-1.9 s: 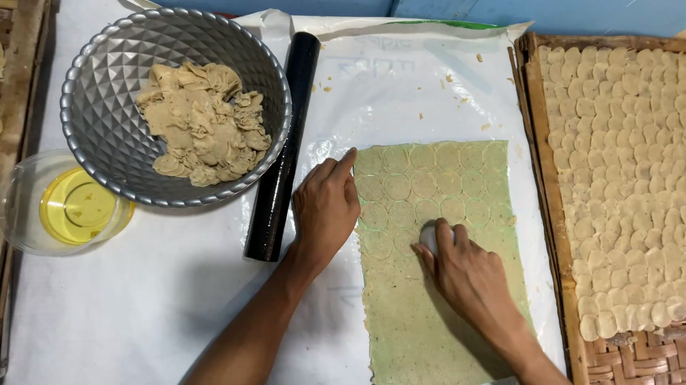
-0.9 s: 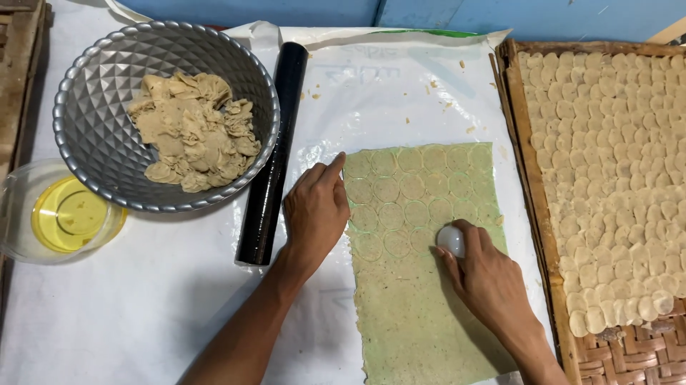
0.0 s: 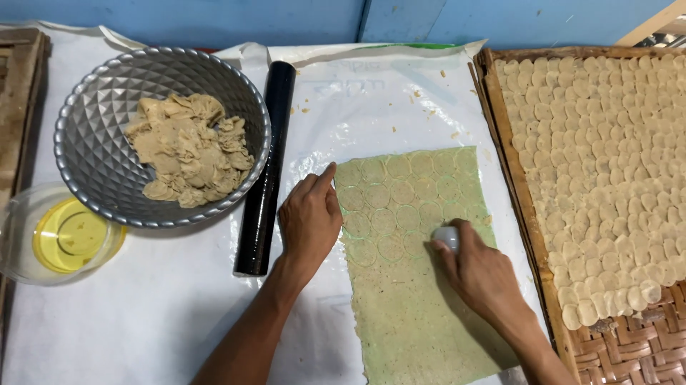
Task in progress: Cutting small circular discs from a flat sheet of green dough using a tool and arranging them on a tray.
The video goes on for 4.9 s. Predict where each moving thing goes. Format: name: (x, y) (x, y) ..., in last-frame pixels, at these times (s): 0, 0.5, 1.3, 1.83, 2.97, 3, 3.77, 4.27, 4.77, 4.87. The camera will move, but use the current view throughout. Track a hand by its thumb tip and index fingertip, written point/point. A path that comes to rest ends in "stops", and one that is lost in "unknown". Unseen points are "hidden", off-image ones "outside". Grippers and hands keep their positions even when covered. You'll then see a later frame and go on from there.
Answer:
small translucent white round cutter: (446, 238) (462, 242) (461, 242) (485, 245) (471, 384) (470, 383) (362, 233) (348, 236) (374, 247) (370, 264)
left hand: (326, 196)/(331, 167) (326, 196)/(332, 168) (326, 194)/(336, 168) (326, 197)/(333, 169) (327, 194)/(331, 166) (327, 194)/(331, 166) (317, 193)/(316, 161) stops
right hand: (439, 244)/(453, 235) (453, 248)/(472, 232) (456, 249)/(468, 238) (478, 249)/(496, 236) (467, 379)/(466, 370) (467, 379)/(466, 370) (355, 253)/(374, 223) (336, 243)/(362, 230) (363, 259)/(383, 236) (361, 273)/(381, 246)

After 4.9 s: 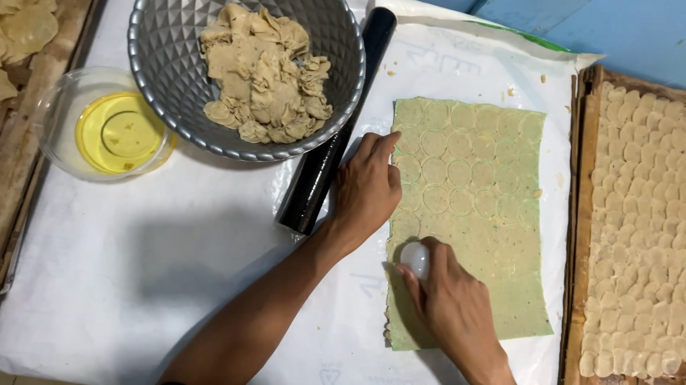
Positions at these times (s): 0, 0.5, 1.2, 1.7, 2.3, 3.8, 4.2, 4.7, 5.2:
small translucent white round cutter: (415, 258) (402, 256) (443, 240) (431, 223) (429, 224) (465, 236) (461, 230) (457, 232) (503, 241)
left hand: (385, 168)/(394, 135) (387, 171)/(396, 138) (385, 171)/(394, 139) (385, 171)/(395, 139) (385, 169)/(400, 139) (387, 174)/(400, 143) stops
right hand: (404, 264)/(431, 242) (390, 261)/(421, 247) (433, 251)/(460, 226) (415, 222)/(444, 221) (419, 231)/(441, 215) (453, 242)/(479, 227) (450, 230)/(472, 225) (451, 236)/(468, 223) (492, 244)/(514, 232)

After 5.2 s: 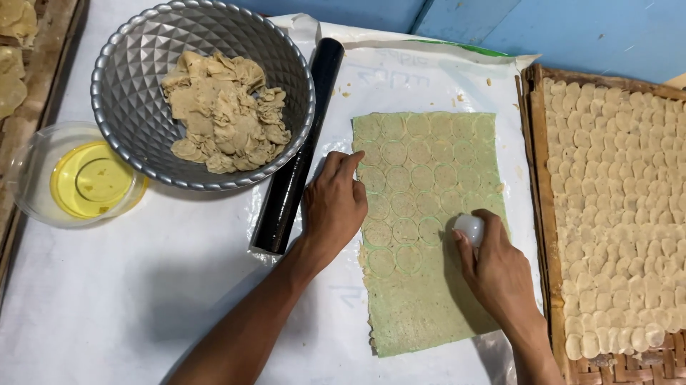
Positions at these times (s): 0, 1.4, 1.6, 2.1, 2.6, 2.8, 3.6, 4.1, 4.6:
small translucent white round cutter: (468, 229) (494, 229) (487, 233) (477, 229) (478, 230) (524, 234) (502, 234) (485, 330) (449, 326)
flat green dough sheet: (433, 229) (433, 229) (433, 229) (433, 229) (433, 229) (433, 229) (433, 229) (435, 228) (433, 200)
left hand: (350, 185)/(358, 155) (352, 182)/(366, 154) (352, 182)/(365, 154) (352, 181)/(365, 154) (353, 182)/(366, 155) (352, 183)/(364, 155) (351, 181)/(366, 154) (352, 181)/(365, 152) (350, 181)/(350, 140)
right hand: (458, 233)/(478, 219) (484, 231)/(498, 222) (478, 239)/(494, 225) (468, 229)/(487, 226) (471, 231)/(488, 228) (513, 233)/(529, 228) (493, 233)/(513, 231) (488, 327)/(487, 313) (453, 331)/(448, 309)

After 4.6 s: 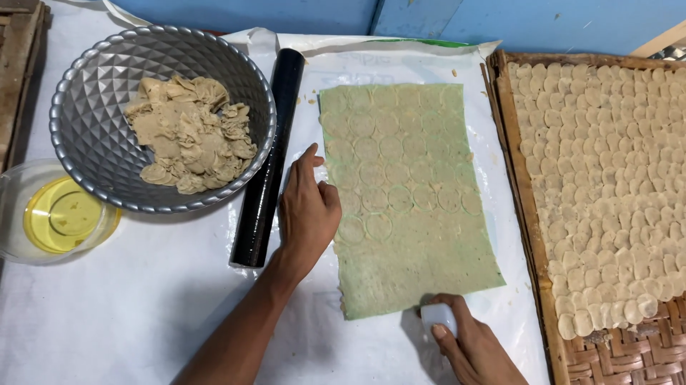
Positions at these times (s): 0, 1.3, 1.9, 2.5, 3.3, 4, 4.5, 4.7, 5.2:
small translucent white round cutter: (437, 320) (399, 219) (431, 229) (423, 222) (455, 231) (448, 227) (485, 236) (477, 234) (477, 231)
left hand: (320, 189)/(313, 149) (323, 189)/(320, 151) (322, 190)/(317, 151) (322, 189)/(324, 153) stops
right hand: (441, 324)/(435, 303) (392, 228)/(410, 213) (419, 235)/(438, 217) (415, 229)/(432, 219) (443, 237)/(464, 222) (440, 230)/(455, 223) (475, 242)/(492, 227) (469, 237)/(491, 227) (473, 231)/(486, 232)

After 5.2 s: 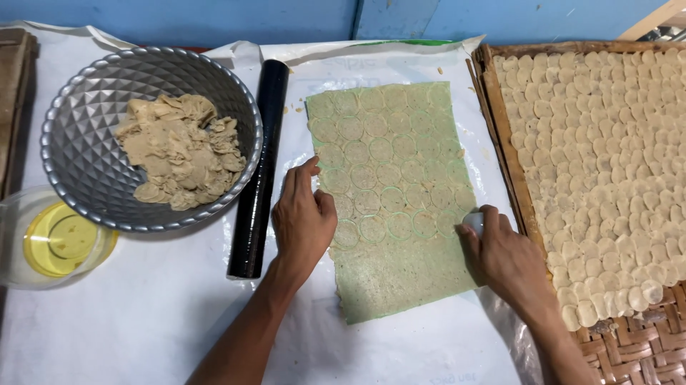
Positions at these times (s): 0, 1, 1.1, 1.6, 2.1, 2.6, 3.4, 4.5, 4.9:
small translucent white round cutter: (473, 224) (406, 263) (380, 247) (345, 228) (350, 234) (379, 227) (371, 225) (397, 219) (398, 220)
flat green dough sheet: (396, 197) (388, 166) stops
left hand: (316, 197)/(314, 161) (312, 193)/(303, 157) (311, 192)/(302, 156) (312, 192)/(300, 154) (315, 193)/(310, 157) (312, 194)/(305, 157) (312, 194)/(303, 157) (312, 195)/(306, 158) (314, 195)/(310, 160)
right hand: (468, 223)/(483, 224) (394, 269)/(415, 247) (369, 259)/(392, 231) (333, 232)/(362, 226) (342, 242)/(367, 222) (375, 241)/(390, 210) (361, 231)/(381, 211) (384, 221)/(411, 222) (388, 229)/(410, 216)

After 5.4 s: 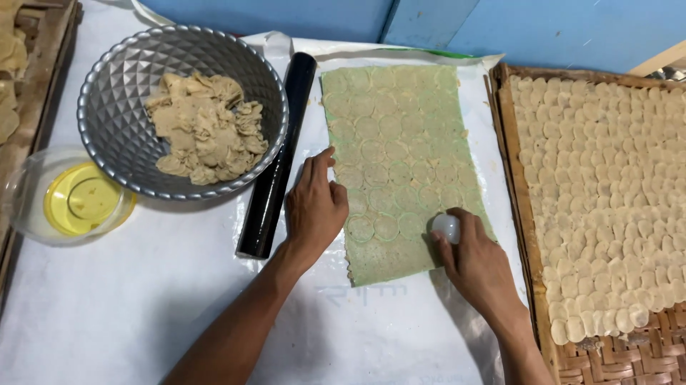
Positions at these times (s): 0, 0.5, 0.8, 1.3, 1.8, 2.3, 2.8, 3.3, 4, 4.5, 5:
small translucent white round cutter: (445, 228) (432, 222) (430, 222) (473, 230) (457, 228) (454, 227) (486, 233) (479, 227) (483, 253) (467, 249) (479, 254)
right hand: (439, 233)/(454, 216) (423, 226)/(441, 220) (422, 229)/(439, 221) (466, 233)/(481, 222) (451, 232)/(465, 220) (448, 231)/(464, 225) (483, 242)/(494, 227) (472, 229)/(487, 227) (476, 257)/(497, 242) (459, 254)/(480, 249) (472, 259)/(490, 250)

